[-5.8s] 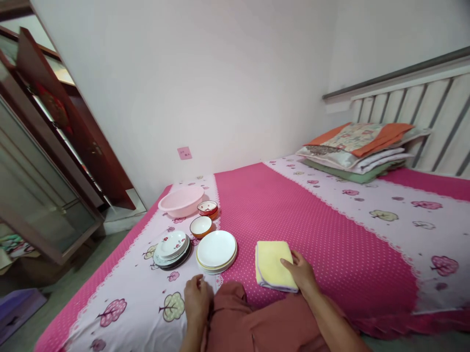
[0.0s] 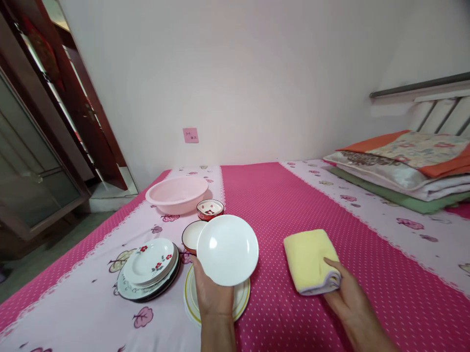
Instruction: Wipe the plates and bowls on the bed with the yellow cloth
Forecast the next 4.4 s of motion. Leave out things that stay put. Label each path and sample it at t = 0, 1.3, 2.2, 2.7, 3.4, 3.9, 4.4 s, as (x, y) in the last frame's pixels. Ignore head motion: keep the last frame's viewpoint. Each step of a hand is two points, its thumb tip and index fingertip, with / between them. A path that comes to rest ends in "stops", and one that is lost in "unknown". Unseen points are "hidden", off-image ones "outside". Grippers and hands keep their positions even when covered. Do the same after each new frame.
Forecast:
yellow cloth: (311, 260) (258, 245) (257, 246) (296, 218) (277, 267) (288, 259) (264, 255)
plain white plate: (228, 250) (267, 263) (275, 264) (276, 283) (278, 308) (268, 293) (231, 255)
left hand: (196, 254)/(205, 238) (232, 250)/(239, 236) (237, 253)/(248, 238) (262, 259)/(265, 258) (272, 274)/(278, 277) (250, 260)/(256, 259) (213, 252)/(216, 247)
right hand: (317, 257)/(314, 250) (259, 268)/(239, 240) (258, 262)/(240, 242) (305, 235)/(295, 214) (277, 289)/(268, 260) (274, 263)/(270, 252) (261, 236)/(253, 240)

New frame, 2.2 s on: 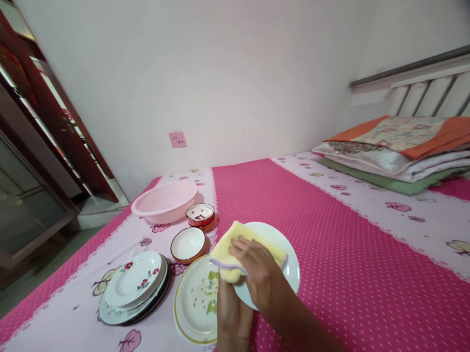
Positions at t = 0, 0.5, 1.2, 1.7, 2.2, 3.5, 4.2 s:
yellow cloth: (245, 250) (281, 217) (267, 271) (276, 262) (254, 258) hidden (252, 253)
plain white plate: (268, 266) (269, 286) (272, 315) (260, 300) (222, 262) (209, 265) (227, 285)
left hand: (227, 260)/(237, 242) (250, 264)/(256, 261) (260, 280)/(269, 281) (237, 268)/(246, 265) (200, 263)/(205, 255) (181, 272)/(181, 263) (197, 259)/(199, 254)
right hand: (247, 267)/(226, 248) (291, 234)/(280, 213) (267, 295)/(258, 264) (261, 268)/(259, 255) (248, 239)/(243, 243) unknown

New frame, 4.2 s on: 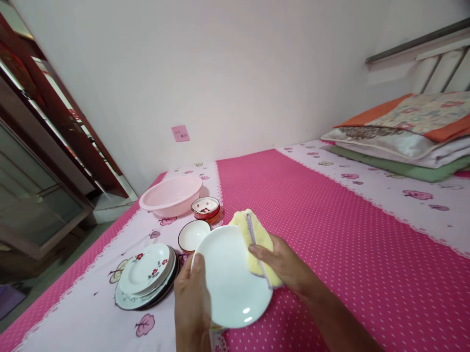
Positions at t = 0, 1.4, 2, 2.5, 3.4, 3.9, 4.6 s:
yellow cloth: (256, 244) (247, 261) (266, 234) (274, 225) (269, 261) (304, 271) (293, 279)
plain white plate: (232, 276) (215, 250) (236, 232) (228, 241) (225, 249) (217, 250) (255, 219)
left hand: (202, 251)/(204, 246) (184, 270)/(195, 258) (213, 246)/(216, 231) (202, 253)/(205, 241) (191, 253)/(201, 241) (191, 256)/(197, 246) (170, 260)/(174, 254)
right hand: (248, 244)/(242, 239) (244, 250)/(233, 250) (260, 227)/(251, 225) (268, 225)/(270, 215) (288, 265)/(265, 266) (285, 252)/(279, 236) (278, 220)/(280, 227)

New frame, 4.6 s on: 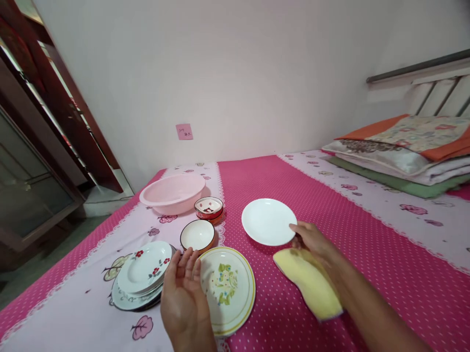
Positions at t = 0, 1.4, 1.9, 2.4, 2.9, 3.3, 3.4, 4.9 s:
yellow cloth: (308, 282) (308, 282) (308, 282) (308, 282) (298, 261) hidden hidden (255, 263)
plain white plate: (269, 221) (260, 216) stops
yellow-rimmed floral plate: (223, 287) (223, 288) (236, 285) (241, 256) (224, 251) (234, 253) (236, 253) (247, 243)
left hand: (176, 258)/(181, 252) (161, 271)/(163, 264) (170, 264)/(174, 259) (219, 252)/(222, 239) (207, 254)/(210, 237) (216, 249)/(218, 237) (219, 248)/(223, 237) (224, 256)/(235, 241)
right hand: (284, 224)/(286, 232) (245, 278)/(256, 278) (256, 267)/(264, 269) (279, 242)/(286, 251) (296, 276)/(293, 261) unknown

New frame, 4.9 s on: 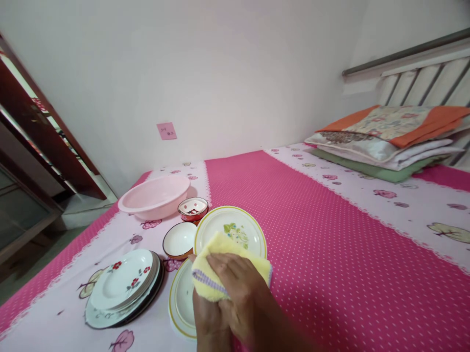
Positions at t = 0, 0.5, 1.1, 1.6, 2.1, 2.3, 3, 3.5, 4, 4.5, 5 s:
yellow cloth: (228, 266) (236, 263) (295, 226) (270, 230) (286, 264) (287, 261) (250, 263) (269, 253) (241, 270) (273, 263) (245, 259)
yellow-rimmed floral plate: (231, 242) (234, 243) (233, 262) (256, 282) (267, 304) (264, 301) (213, 249) (234, 275) (206, 251) (248, 303) (208, 257)
left hand: (206, 259)/(216, 243) (203, 253)/(222, 245) (208, 253)/(213, 239) (234, 255)/(241, 241) (237, 268)/(236, 263) (237, 266)/(237, 256) (184, 268)/(191, 254) (207, 252)/(203, 242) (174, 268)/(170, 255) (217, 262)/(221, 253) (176, 263)/(175, 255)
right hand: (227, 287)/(206, 259) (244, 294)/(219, 273) (301, 211)/(299, 210) (265, 259)/(253, 224) (270, 267)/(265, 252) (267, 260)/(261, 244) (245, 237)/(239, 233) (255, 240)/(249, 235) (240, 242)/(234, 237) (260, 256)/(247, 254) (241, 236)/(235, 235)

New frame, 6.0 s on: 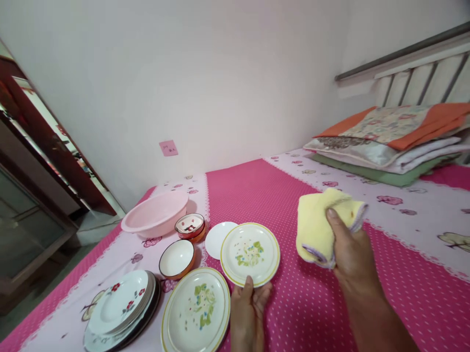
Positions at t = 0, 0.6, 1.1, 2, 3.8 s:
yellow cloth: hidden (326, 225) (321, 226) (318, 227) (303, 231)
yellow-rimmed floral plate: (250, 254) (230, 242) (226, 239) stops
orange bowl with plain white inside: (178, 259) (178, 259) (178, 259) (179, 259) (155, 249)
left hand: (254, 274)/(249, 269) (234, 252)/(228, 246) (229, 246)/(231, 247) (178, 239)/(173, 237) unknown

